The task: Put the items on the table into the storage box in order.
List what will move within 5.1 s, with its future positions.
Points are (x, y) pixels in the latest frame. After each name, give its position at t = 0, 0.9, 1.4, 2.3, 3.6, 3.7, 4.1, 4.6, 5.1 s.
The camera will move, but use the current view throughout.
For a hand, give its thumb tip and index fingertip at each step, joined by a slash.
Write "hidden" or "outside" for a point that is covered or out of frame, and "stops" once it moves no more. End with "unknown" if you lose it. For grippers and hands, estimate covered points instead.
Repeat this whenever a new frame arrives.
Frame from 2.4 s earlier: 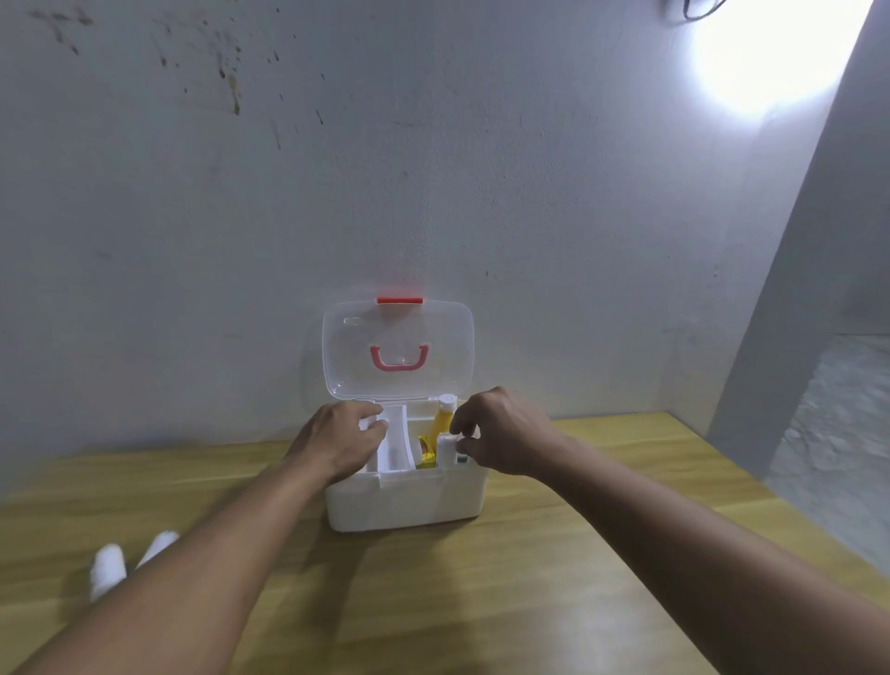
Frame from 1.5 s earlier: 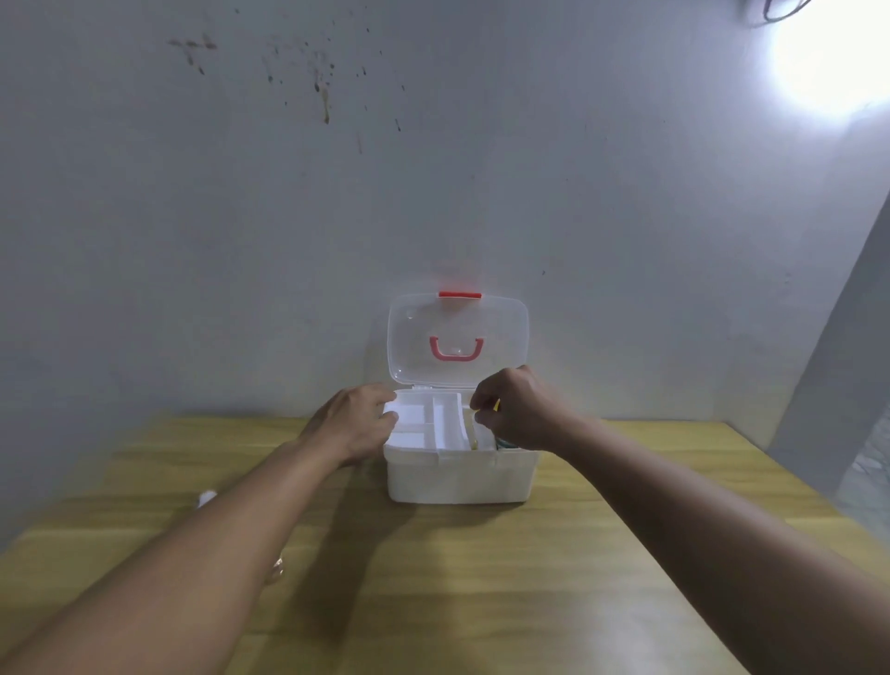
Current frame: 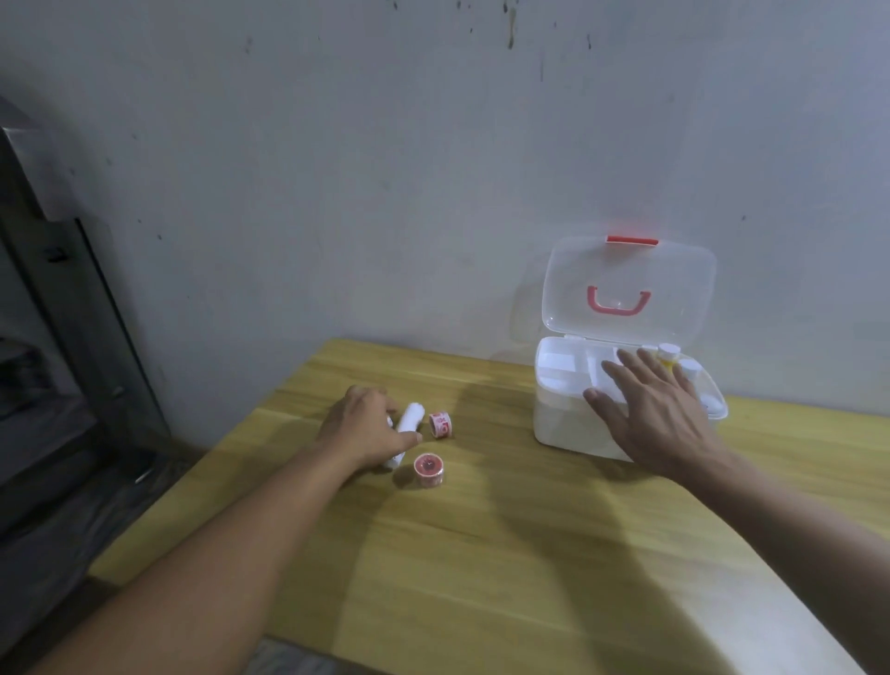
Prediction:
white gauze roll: (405, 433) (545, 315) (645, 339) (614, 379) (609, 373) stops
red and white tape roll: (428, 469) (428, 469) (428, 469) (428, 469) (428, 469) (428, 469) (441, 461) (577, 357) (578, 374)
red and white tape roll: (441, 425) (441, 425) (441, 425) (441, 425) (441, 425) (428, 440) hidden hidden hidden
left hand: (421, 438)/(394, 421) (525, 333)/(530, 319) (627, 361)/(623, 354) (624, 355)/(600, 354) (436, 444)/(452, 422) (430, 451)/(450, 417) (446, 487)/(454, 460) (586, 381)/(583, 363) (589, 388)/(581, 356)
right hand: (586, 387)/(606, 365) (671, 414)/(706, 378) (673, 423)/(705, 375) (670, 424)/(700, 378) (657, 436)/(697, 387) (657, 436)/(696, 387) (658, 436)/(697, 389) (666, 431)/(695, 384) (668, 432)/(692, 386)

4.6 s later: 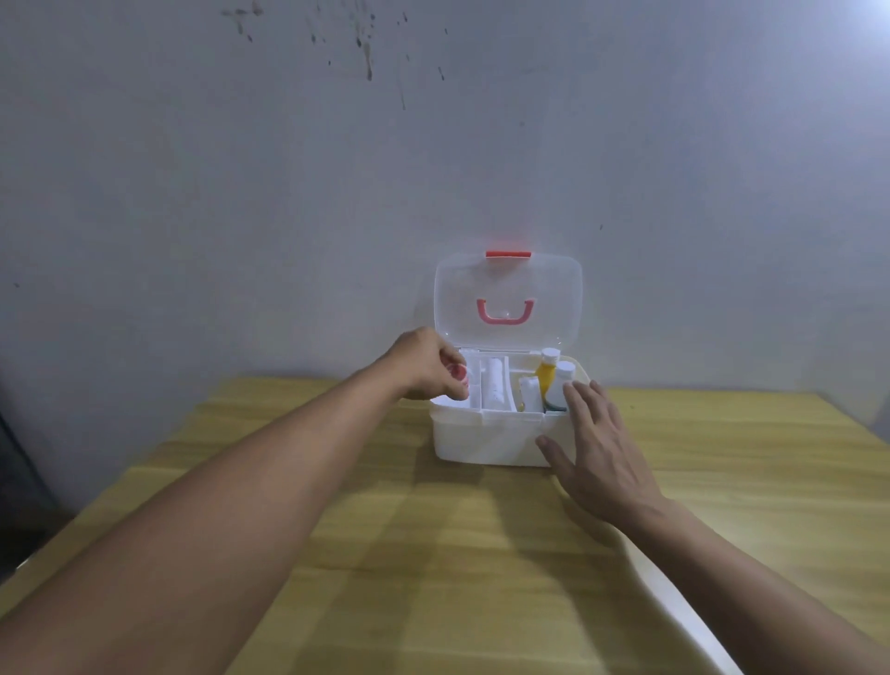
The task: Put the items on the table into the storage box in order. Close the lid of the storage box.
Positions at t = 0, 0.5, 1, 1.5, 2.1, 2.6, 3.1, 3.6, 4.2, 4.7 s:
red and white tape roll: (458, 372) (464, 383) (471, 395) stops
clear box lid with red handle and latch: (508, 303) (508, 303) (508, 303) (508, 303) (508, 302) (510, 303) (513, 365) (509, 373) stops
left hand: (467, 394)/(466, 377) (474, 400)/(470, 369) (447, 380)/(453, 375) (474, 395)/(465, 388) (465, 281)/(456, 232) (485, 266)/(472, 258) (479, 395)/(471, 341) (477, 413)/(468, 357) (504, 438)/(480, 363) (501, 431)/(479, 358)
right hand: (542, 433)/(571, 384) (545, 434)/(570, 386) (546, 434)/(570, 385) (544, 434)/(569, 385) (545, 433)/(570, 380) (546, 434)/(574, 374) (584, 370)/(596, 338) (550, 420)/(526, 388) (524, 427)/(541, 353) (523, 428)/(540, 355)

